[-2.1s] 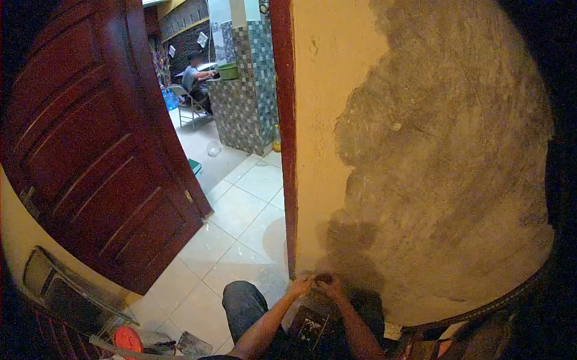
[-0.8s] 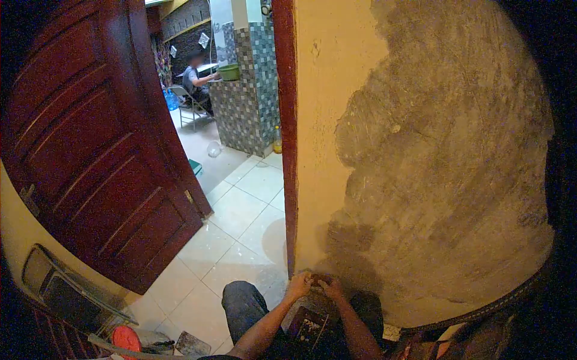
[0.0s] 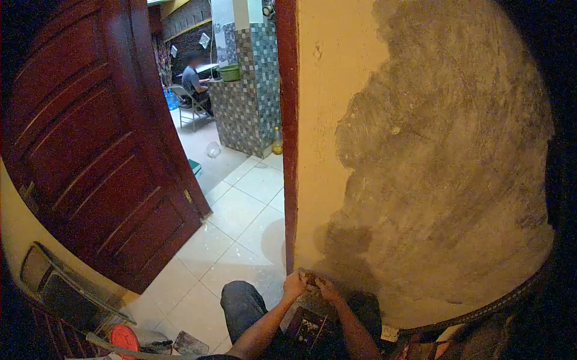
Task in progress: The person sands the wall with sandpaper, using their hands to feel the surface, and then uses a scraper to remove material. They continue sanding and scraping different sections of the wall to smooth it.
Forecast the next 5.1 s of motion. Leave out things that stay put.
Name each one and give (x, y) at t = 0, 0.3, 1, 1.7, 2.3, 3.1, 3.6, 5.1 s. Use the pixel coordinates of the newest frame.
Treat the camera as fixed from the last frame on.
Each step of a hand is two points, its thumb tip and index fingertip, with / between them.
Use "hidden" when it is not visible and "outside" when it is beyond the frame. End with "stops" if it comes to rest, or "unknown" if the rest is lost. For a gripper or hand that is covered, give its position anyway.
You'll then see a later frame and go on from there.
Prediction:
left hand: (306, 276)/(301, 275) (305, 277)/(299, 276) (310, 275)/(307, 273) (409, 37)/outside (444, 8)/outside (446, 8)/outside unknown

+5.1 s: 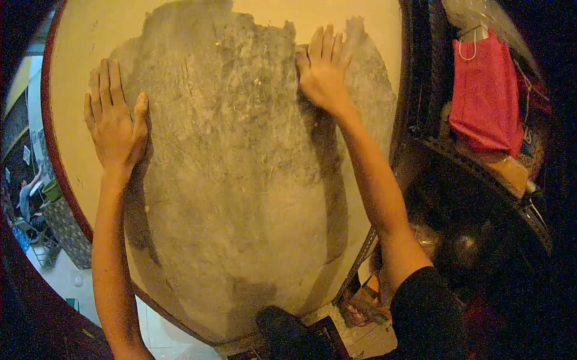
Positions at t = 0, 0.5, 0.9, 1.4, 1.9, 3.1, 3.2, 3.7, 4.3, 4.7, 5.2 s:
small brown piece of sandpaper: hidden hidden hidden hidden hidden hidden hidden hidden (307, 73) (309, 61) (311, 49)
right hand: (297, 47)/(321, 21) (298, 28)/(322, 8) outside (299, 7)/outside (300, 39)/(321, 14) (302, 34)/(319, 10) (309, 6)/outside (297, 49)/(313, 23) (303, 70)/(318, 42) (309, 26)/(323, 5) (308, 30)/(320, 8)

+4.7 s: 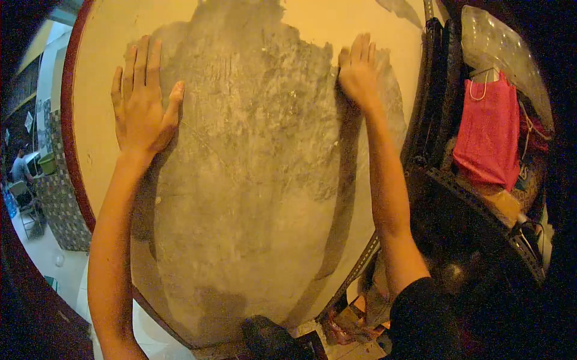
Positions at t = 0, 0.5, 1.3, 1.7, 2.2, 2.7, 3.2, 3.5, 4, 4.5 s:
small brown piece of sandpaper: (338, 84) (341, 72) (345, 86) (348, 72) (352, 72) (357, 71) (352, 73) (356, 71) (350, 70) (351, 60)
right hand: (342, 50)/(357, 32) (342, 54)/(355, 35) (344, 90)/(351, 65) (347, 75)/(355, 53) (349, 90)/(352, 67) (357, 81)/(357, 62) (353, 82)/(354, 67) (361, 88)/(358, 68) (350, 83)/(353, 60) (355, 76)/(360, 52)

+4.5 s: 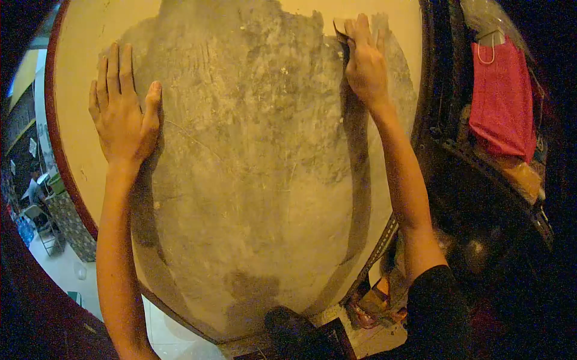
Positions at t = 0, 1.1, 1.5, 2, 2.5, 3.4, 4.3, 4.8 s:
small brown piece of sandpaper: (344, 29) (337, 115) (244, 321) (248, 323) (260, 332) (257, 337) (264, 337) (252, 331)
left hand: (155, 81)/(130, 43) (158, 233)/(141, 206) (233, 316)/(231, 316) (248, 332)/(241, 327) (34, 234)/(13, 201) (246, 341)/(248, 338) (261, 341)/(264, 330) (242, 337)/(245, 333)
right hand: (352, 45)/(353, 18) (352, 150)/(349, 127) (251, 320)/(246, 318) (256, 326)/(253, 326) (256, 332)/(250, 328) (262, 338)/(262, 338) (262, 342)/(259, 339) (265, 329)/(258, 324)

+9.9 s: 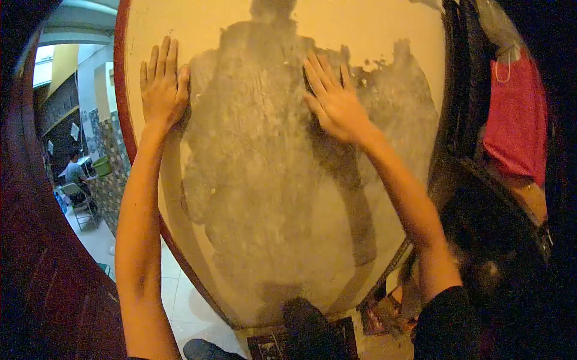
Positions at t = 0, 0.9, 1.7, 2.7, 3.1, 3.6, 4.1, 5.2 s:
small brown piece of sandpaper: hidden (328, 312) (324, 305) (370, 272) (372, 265) (380, 258) (405, 267) (443, 239)
left hand: (187, 68)/(175, 42) (318, 315)/(312, 316) (317, 307)/(315, 308) (320, 297)/(305, 283) (316, 283)/(302, 268) (309, 294)/(304, 282) stops
right hand: (307, 96)/(311, 60) (334, 316)/(329, 315) (327, 313)/(318, 303) (368, 266)/(375, 266) (373, 256)/(377, 257) (377, 253)/(380, 253) (405, 271)/(402, 275) (438, 250)/(443, 246)

